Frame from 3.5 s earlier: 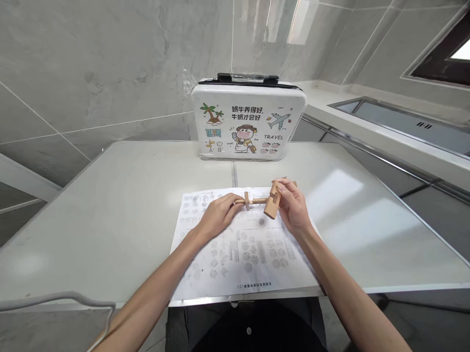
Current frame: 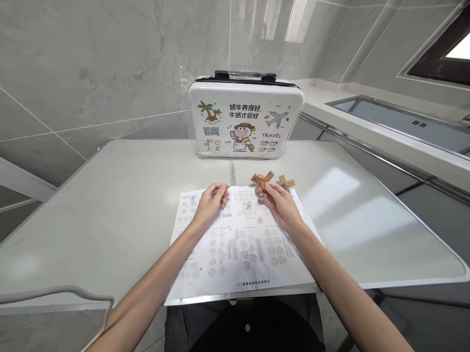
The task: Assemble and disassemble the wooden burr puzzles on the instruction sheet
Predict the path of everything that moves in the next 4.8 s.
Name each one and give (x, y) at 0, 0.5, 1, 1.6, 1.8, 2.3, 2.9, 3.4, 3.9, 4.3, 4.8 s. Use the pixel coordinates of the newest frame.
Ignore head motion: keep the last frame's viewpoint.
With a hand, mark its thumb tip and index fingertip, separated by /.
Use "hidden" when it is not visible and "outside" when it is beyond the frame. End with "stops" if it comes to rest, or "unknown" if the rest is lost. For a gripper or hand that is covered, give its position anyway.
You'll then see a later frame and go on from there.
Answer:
left hand: (228, 185)/(229, 190) (229, 186)/(230, 192) (229, 187)/(227, 196) (227, 210)/(215, 208) (226, 210)/(215, 208) (225, 208)/(214, 206) (226, 207)/(214, 206) (226, 208)/(214, 206) (226, 208)/(213, 206) (227, 207)/(214, 206) (230, 204)/(215, 207)
right hand: (266, 184)/(264, 187) (266, 185)/(270, 183) (245, 201)/(246, 201) (242, 203)/(242, 204) (243, 203)/(241, 203) (241, 203)/(240, 204) (240, 205)/(239, 206) (242, 206)/(241, 209) (270, 184)/(275, 201) (283, 177)/(282, 191) (284, 174)/(276, 185)

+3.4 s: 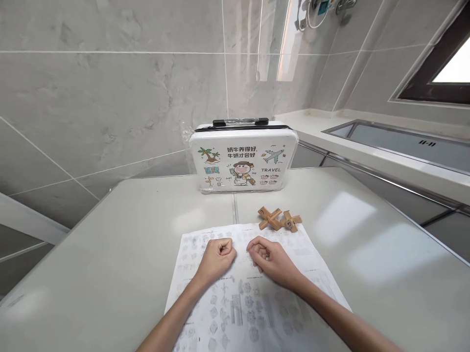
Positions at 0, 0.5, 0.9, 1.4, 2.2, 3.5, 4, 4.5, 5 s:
light wooden block burr puzzle: (291, 221) (291, 221) (291, 220) (297, 214) (251, 256) (249, 240) (240, 240) (245, 243) (246, 244)
left hand: (232, 254)/(219, 253) (232, 254)/(218, 253) (233, 253)/(219, 253) (236, 249)/(220, 253) (260, 275)/(258, 250) (253, 257)/(241, 232) (234, 239)/(231, 242) (233, 247)/(230, 252) (248, 261)/(239, 235)
right hand: (249, 252)/(248, 254) (276, 227)/(284, 246) (291, 217)/(291, 233) (291, 214)/(284, 226) (252, 268)/(261, 279) (257, 244)/(257, 241) (253, 250)/(255, 251) (260, 248)/(268, 251) (257, 251)/(259, 247)

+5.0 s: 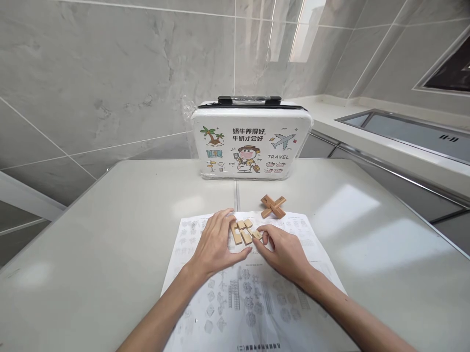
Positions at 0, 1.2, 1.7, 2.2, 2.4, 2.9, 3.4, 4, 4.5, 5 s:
light wooden block burr puzzle: (245, 232) (207, 212) (204, 214) stops
brown wooden slat with oval slot: (273, 206) (273, 206) (273, 206) (273, 206) (273, 206) (273, 206) (274, 206) (251, 242) (248, 248) (253, 246)
brown notched wooden slat: (273, 206) (273, 206) (273, 206) (273, 206) (273, 206) (273, 206) (274, 206) (252, 236) (248, 242) (253, 239)
brown notched wooden slat: (273, 206) (273, 206) (273, 206) (273, 206) (273, 206) (273, 206) (274, 206) (254, 242) (249, 246) (248, 245)
left hand: (247, 248)/(239, 223) (219, 219)/(209, 202) (216, 219)/(205, 203) (242, 239)/(241, 240) (247, 248)/(238, 260) (247, 247)/(237, 259) (246, 247)/(236, 259) (259, 267)/(245, 212) (264, 276)/(250, 230) (259, 266)/(247, 230)
right hand: (256, 239)/(258, 236) (256, 244)/(249, 238) (257, 243)/(250, 238) (256, 238)/(251, 242) (256, 233)/(254, 240) (266, 219)/(264, 230) (278, 208)/(278, 218) (265, 249)/(279, 259) (256, 239)/(257, 243) (259, 232)/(259, 236)

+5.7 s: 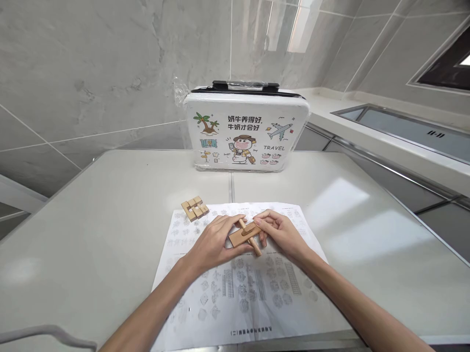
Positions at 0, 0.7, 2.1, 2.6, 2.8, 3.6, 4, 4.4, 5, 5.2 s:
brown wooden slat with oval slot: (250, 239) (244, 238) (237, 220) (245, 234) (246, 235) (248, 228) (245, 228) (245, 234) (243, 236) (241, 238)
brown notched wooden slat: (249, 229) (239, 231) (251, 230) (252, 229) (253, 229) (262, 235) (261, 237) (265, 230) (264, 230) (262, 233)
brown notched wooden slat: (244, 235) (256, 219) (241, 223) (248, 222) (249, 222) hidden hidden hidden hidden hidden
left hand: (255, 251)/(248, 219) (254, 260)/(243, 219) (236, 222)/(239, 210) (250, 244)/(241, 213) (250, 247)/(241, 216) (250, 229)/(254, 221) (249, 228)/(253, 225) (248, 230)/(254, 227) stops
right hand: (255, 220)/(254, 224) (264, 211)/(267, 220) (254, 233)/(252, 214) (250, 238)/(244, 219) (250, 234)/(245, 220) (250, 235)/(247, 231) (250, 237)/(246, 231) (248, 236)/(245, 231) (247, 238)/(246, 248) (247, 240)/(245, 249)

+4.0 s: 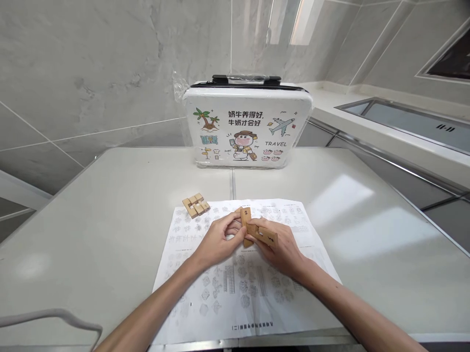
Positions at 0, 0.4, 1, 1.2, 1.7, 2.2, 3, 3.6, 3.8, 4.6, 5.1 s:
brown wooden slat with oval slot: (246, 225) (245, 230) (243, 232) (242, 235) (227, 218) (229, 220) (230, 231) (231, 233) (232, 233) (233, 238) (201, 247)
brown notched wooden slat: (262, 234) (266, 227) (265, 226) (263, 229) (271, 220) (260, 211) (253, 220) (253, 223) (252, 224) (245, 235) (213, 243)
brown notched wooden slat: hidden hidden hidden hidden (245, 223) (245, 223) (245, 223) (244, 229) (244, 229) (240, 237) (207, 245)
left hand: (250, 225)/(254, 222) (249, 227)/(255, 224) (249, 229)/(255, 223) (248, 230)/(252, 225) (236, 213)/(236, 224) (237, 214)/(237, 220) (229, 216)/(230, 217) (230, 217)/(230, 218) (230, 217)/(230, 218) (254, 251)/(251, 221) (222, 257)/(222, 228)
right hand: (250, 234)/(247, 228) (249, 233)/(246, 228) (248, 235)/(247, 245) (247, 237)/(246, 245) (255, 224)/(253, 230) (257, 211)/(258, 212) (256, 217)/(259, 227) (256, 220)/(249, 217) (257, 221)/(249, 215) (255, 225)/(242, 225) (250, 228)/(242, 226)

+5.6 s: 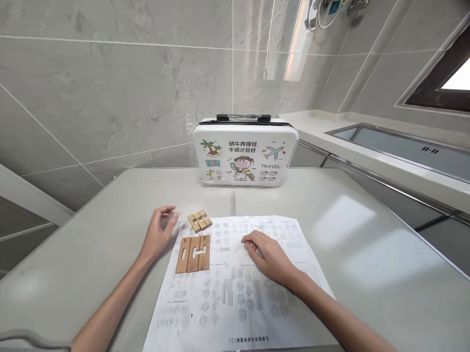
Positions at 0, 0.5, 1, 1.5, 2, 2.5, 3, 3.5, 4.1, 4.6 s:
left hand: (177, 214)/(174, 210) (181, 214)/(168, 219) (183, 212)/(172, 219) (183, 212)/(172, 220) (181, 211)/(169, 220) (183, 210)/(171, 220) (183, 212)/(172, 221) (183, 213)/(173, 223) (210, 228)/(200, 211) (208, 227)/(200, 211)
right hand: (248, 244)/(243, 247) (246, 246)/(245, 255) (247, 246)/(246, 255) (246, 246)/(246, 256) (247, 246)/(247, 256) (247, 246)/(247, 257) (246, 246)/(245, 256) stops

